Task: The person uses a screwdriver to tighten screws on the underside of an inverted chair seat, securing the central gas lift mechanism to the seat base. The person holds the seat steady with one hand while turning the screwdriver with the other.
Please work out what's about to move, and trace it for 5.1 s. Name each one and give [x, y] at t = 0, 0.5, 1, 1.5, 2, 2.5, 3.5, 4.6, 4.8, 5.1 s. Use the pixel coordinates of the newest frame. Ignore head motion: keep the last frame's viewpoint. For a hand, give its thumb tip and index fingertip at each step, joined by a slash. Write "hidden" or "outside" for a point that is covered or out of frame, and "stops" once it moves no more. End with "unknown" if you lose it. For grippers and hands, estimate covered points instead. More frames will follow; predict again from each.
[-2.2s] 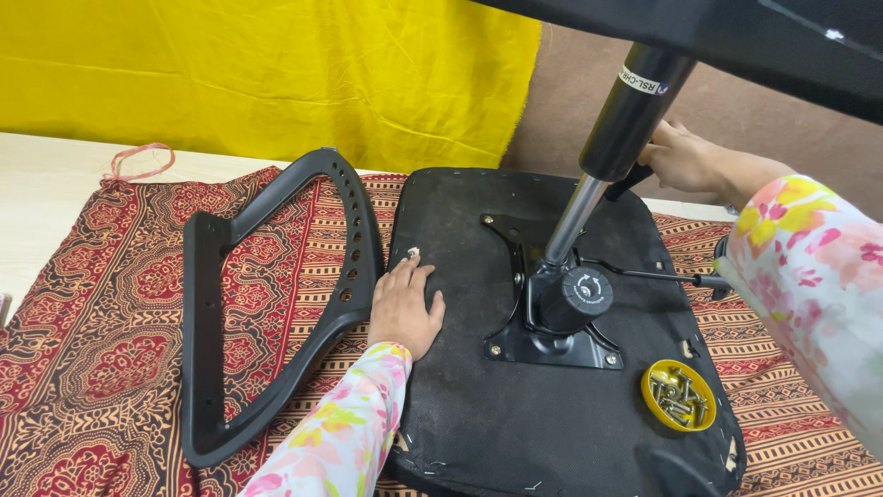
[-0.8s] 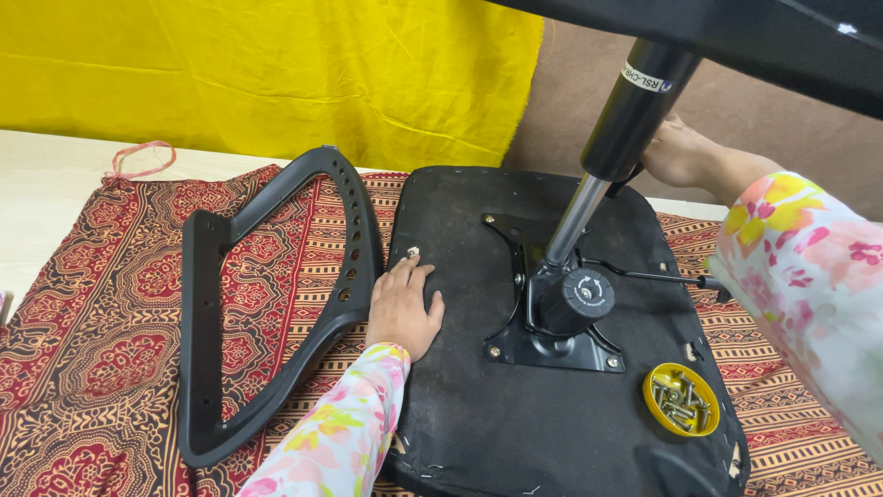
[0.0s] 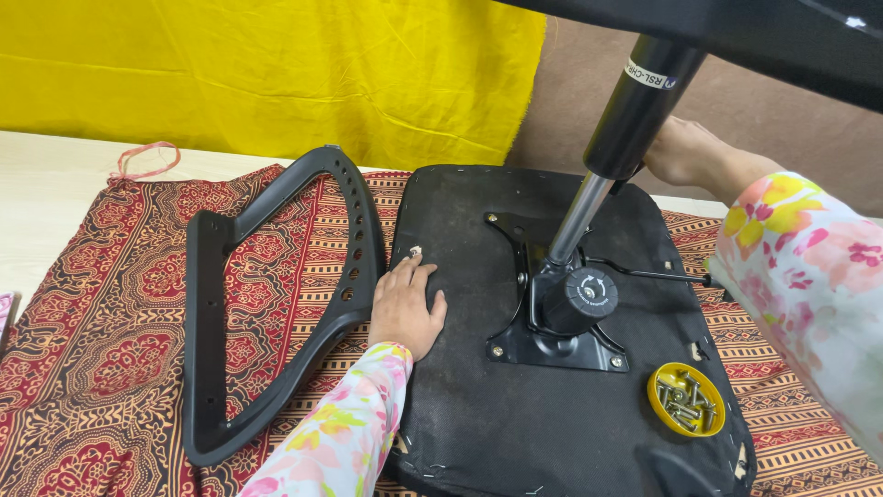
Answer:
black-handled screwdriver: [618, 186] [617, 188] [617, 186] [618, 185] [614, 189] [613, 181] [623, 185] [624, 186] [629, 184] [639, 183]
right hand: [637, 143]/[624, 146] [628, 150]/[617, 161] [626, 144]/[615, 149] [629, 139]/[618, 146] [621, 154]/[612, 154] [625, 144]/[612, 136] [623, 150]/[621, 135] [631, 155]/[610, 141] [641, 162]/[612, 136] [643, 162]/[630, 152]

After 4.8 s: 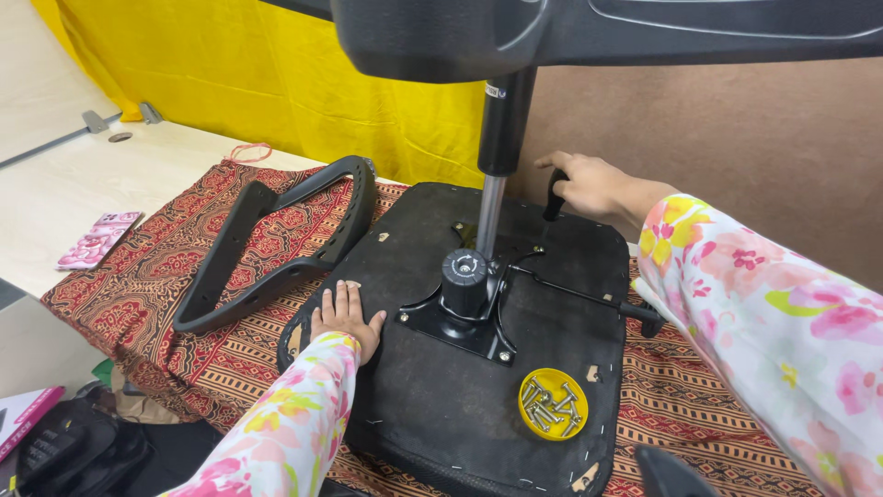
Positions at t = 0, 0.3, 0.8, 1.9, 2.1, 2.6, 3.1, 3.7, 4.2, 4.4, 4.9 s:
right hand: [559, 186]/[543, 163] [549, 183]/[549, 177] [549, 168]/[543, 164] [538, 181]/[524, 174] [533, 175]/[533, 176] [538, 181]/[542, 182] [539, 176]/[540, 177] [545, 175]/[550, 177] [550, 169]/[556, 174] [549, 170]/[551, 160] [549, 171]/[556, 172]

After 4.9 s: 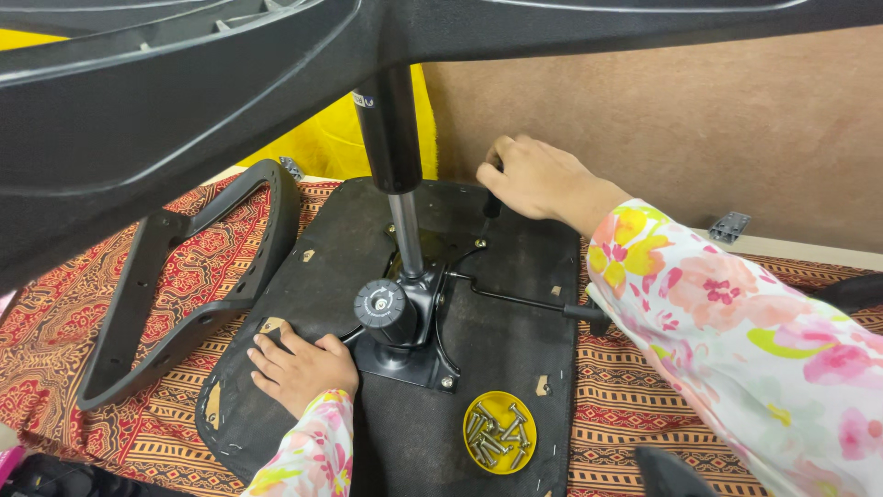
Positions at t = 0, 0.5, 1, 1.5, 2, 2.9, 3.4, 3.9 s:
black-handled screwdriver: [493, 207] [498, 207] [500, 210] [493, 220] [500, 218] [638, 332] [624, 444] [630, 469]
left hand: [319, 342]/[279, 327] [319, 342]/[279, 327] [320, 340]/[279, 325] [320, 341]/[279, 326] [319, 341]/[278, 327] [316, 340]/[277, 326] [322, 341]/[293, 321] [320, 392]/[327, 367]
right hand: [484, 168]/[495, 164] [498, 168]/[505, 150] [493, 171]/[506, 173] [491, 198]/[486, 185] [515, 189]/[523, 198] [615, 350]/[608, 345] [602, 448]/[617, 431] [732, 396]/[710, 375]

